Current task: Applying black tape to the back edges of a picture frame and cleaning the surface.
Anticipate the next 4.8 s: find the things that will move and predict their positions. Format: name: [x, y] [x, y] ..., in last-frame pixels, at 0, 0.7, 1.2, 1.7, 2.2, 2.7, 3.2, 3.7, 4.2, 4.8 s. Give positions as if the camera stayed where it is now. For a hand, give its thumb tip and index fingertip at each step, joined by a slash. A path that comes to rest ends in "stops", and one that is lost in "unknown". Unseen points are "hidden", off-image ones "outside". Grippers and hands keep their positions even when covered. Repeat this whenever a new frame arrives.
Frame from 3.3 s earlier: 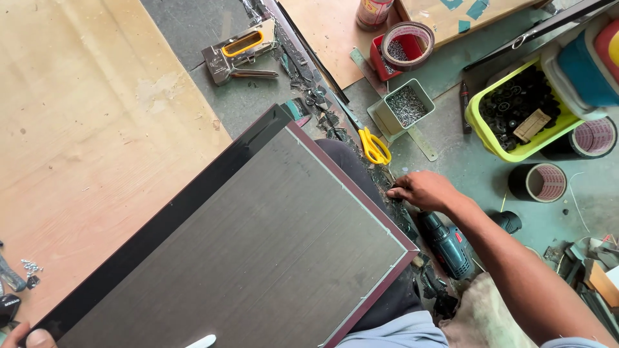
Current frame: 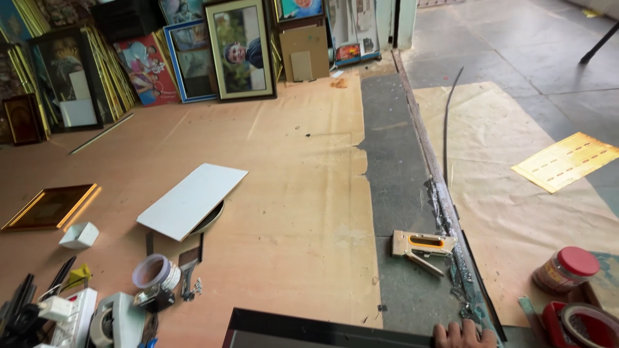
maroon picture frame with grey backing: [339, 340] outside outside stops
right hand: [439, 327]/[447, 329] outside outside outside outside outside outside outside outside outside

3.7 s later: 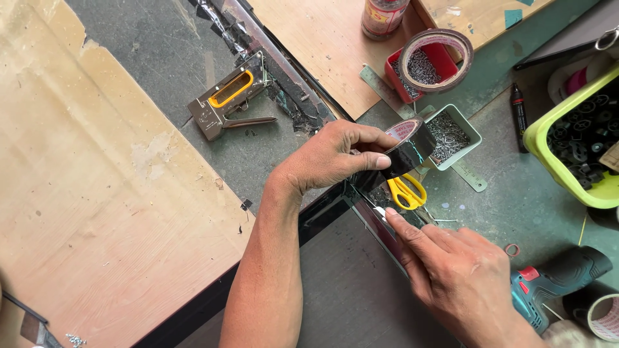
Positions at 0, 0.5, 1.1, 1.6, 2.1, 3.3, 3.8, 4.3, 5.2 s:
maroon picture frame with grey backing: [314, 309] [314, 309] [314, 309] [311, 321] outside hidden hidden hidden outside
roll of black tape: [407, 146] [413, 145] [411, 148] [402, 113] [235, 340] hidden outside outside outside
white utility knife: [386, 217] [376, 207] [371, 207] [386, 220] hidden hidden hidden hidden hidden
left hand: [388, 165]/[398, 145] [391, 164]/[402, 146] [389, 166]/[401, 146] [379, 144]/[394, 122] outside unknown
right hand: [402, 249]/[387, 212] [392, 236]/[377, 203] [386, 238]/[371, 203] [372, 220]/[372, 184] [337, 202]/[351, 203] unknown

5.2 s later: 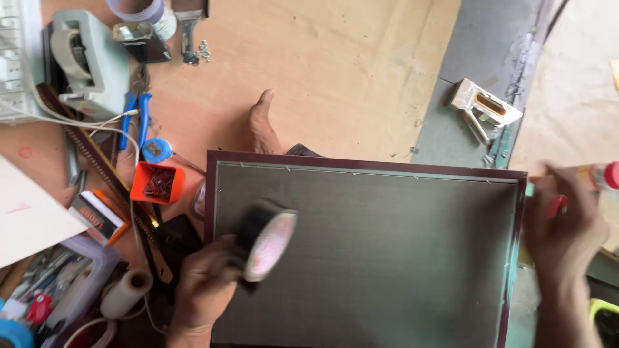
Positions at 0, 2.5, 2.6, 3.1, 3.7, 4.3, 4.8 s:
maroon picture frame with grey backing: [363, 261] [363, 261] [363, 261] [363, 261] [363, 261] [354, 245] [338, 264]
roll of black tape: [264, 241] [590, 215] [602, 209] [584, 198] [486, 174] stops
left hand: [219, 265]/[237, 252] [208, 160]/[204, 161] [208, 159]/[204, 158] [202, 159]/[198, 155] [197, 158]/[195, 155] [206, 149]/[210, 156] [208, 153]/[214, 156]
right hand: [546, 179]/[551, 167] [568, 208]/[569, 208] [563, 197]/[569, 198] [551, 185]/[567, 194] [528, 178]/[538, 168] [307, 222]/[350, 161] [196, 214]/[211, 149]

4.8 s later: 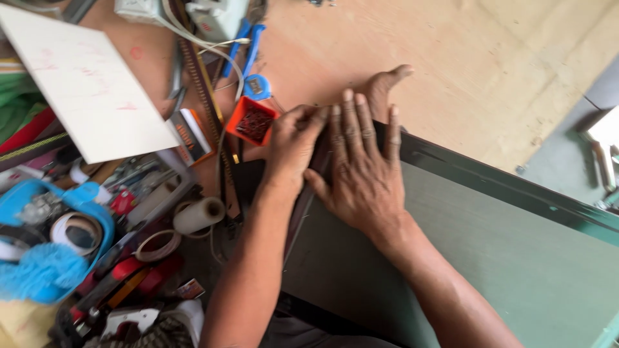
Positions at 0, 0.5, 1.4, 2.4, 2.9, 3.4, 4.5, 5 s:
maroon picture frame with grey backing: [450, 271] [440, 264] [469, 269] [474, 266] [470, 256] [453, 268] stops
white utility knife: hidden hidden hidden [565, 322] [543, 307] outside outside outside
left hand: [326, 109]/[328, 114] [320, 121]/[319, 109] [362, 97]/[364, 119] [451, 100]/[446, 86] outside outside outside outside
right hand: [305, 171]/[339, 107] [294, 228]/[311, 169] [537, 154]/[555, 135] [595, 329]/[595, 329] [548, 330]/[561, 318] outside outside outside

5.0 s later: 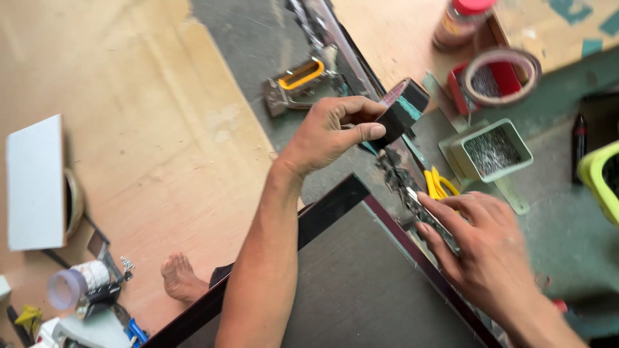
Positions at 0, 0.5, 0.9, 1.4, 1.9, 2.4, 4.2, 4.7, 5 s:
maroon picture frame with grey backing: [329, 309] [308, 325] [338, 279] [304, 311] [284, 321] outside [290, 314] [294, 314] [295, 312]
roll of black tape: [402, 106] [192, 226] [172, 261] [174, 275] [127, 300] outside [513, 314] [503, 328] [487, 328]
white utility knife: [430, 218] [444, 228] [451, 233] stops
left hand: [383, 133]/[389, 114] [203, 243]/[194, 230] [182, 277]/[172, 264] [178, 284]/[169, 277] [146, 306]/[135, 302] outside [233, 189]/[224, 191] [231, 186]/[209, 184] [227, 179]/[235, 190]
right hand: [420, 229]/[416, 196] [368, 226]/[371, 215] [485, 259]/[486, 256] [393, 229]/[406, 233] [382, 239]/[396, 245] outside [482, 318]/[509, 290] [469, 327]/[492, 301] [463, 326]/[484, 294]

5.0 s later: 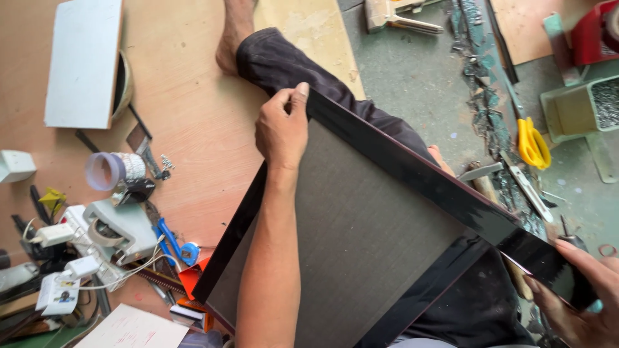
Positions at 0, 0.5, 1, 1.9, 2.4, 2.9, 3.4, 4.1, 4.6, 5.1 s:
maroon picture frame with grey backing: [343, 246] [340, 244] [341, 243] [348, 250] [324, 255] [324, 255] [324, 255] [324, 255] [324, 255] [327, 245]
roll of black tape: [573, 280] [558, 269] [552, 261] [531, 251] [538, 250] [537, 240] [534, 244] [526, 246] [549, 259] [581, 281]
left hand: [306, 86]/[306, 104] [301, 84]/[303, 109] [300, 85]/[301, 109] [303, 93]/[308, 120] [352, 141]/[315, 86] [524, 312]/[507, 217] [361, 135]/[310, 92] [505, 299]/[500, 224] [489, 333]/[488, 291] [519, 236]/[546, 213]
right hand: [531, 280]/[569, 249] [524, 273]/[553, 234] [526, 268]/[548, 228] [509, 257]/[510, 221] [514, 254]/[520, 222] [523, 244]/[534, 220] [516, 238]/[524, 215] [504, 243]/[511, 217] [526, 260]/[539, 222] [544, 273]/[566, 233]

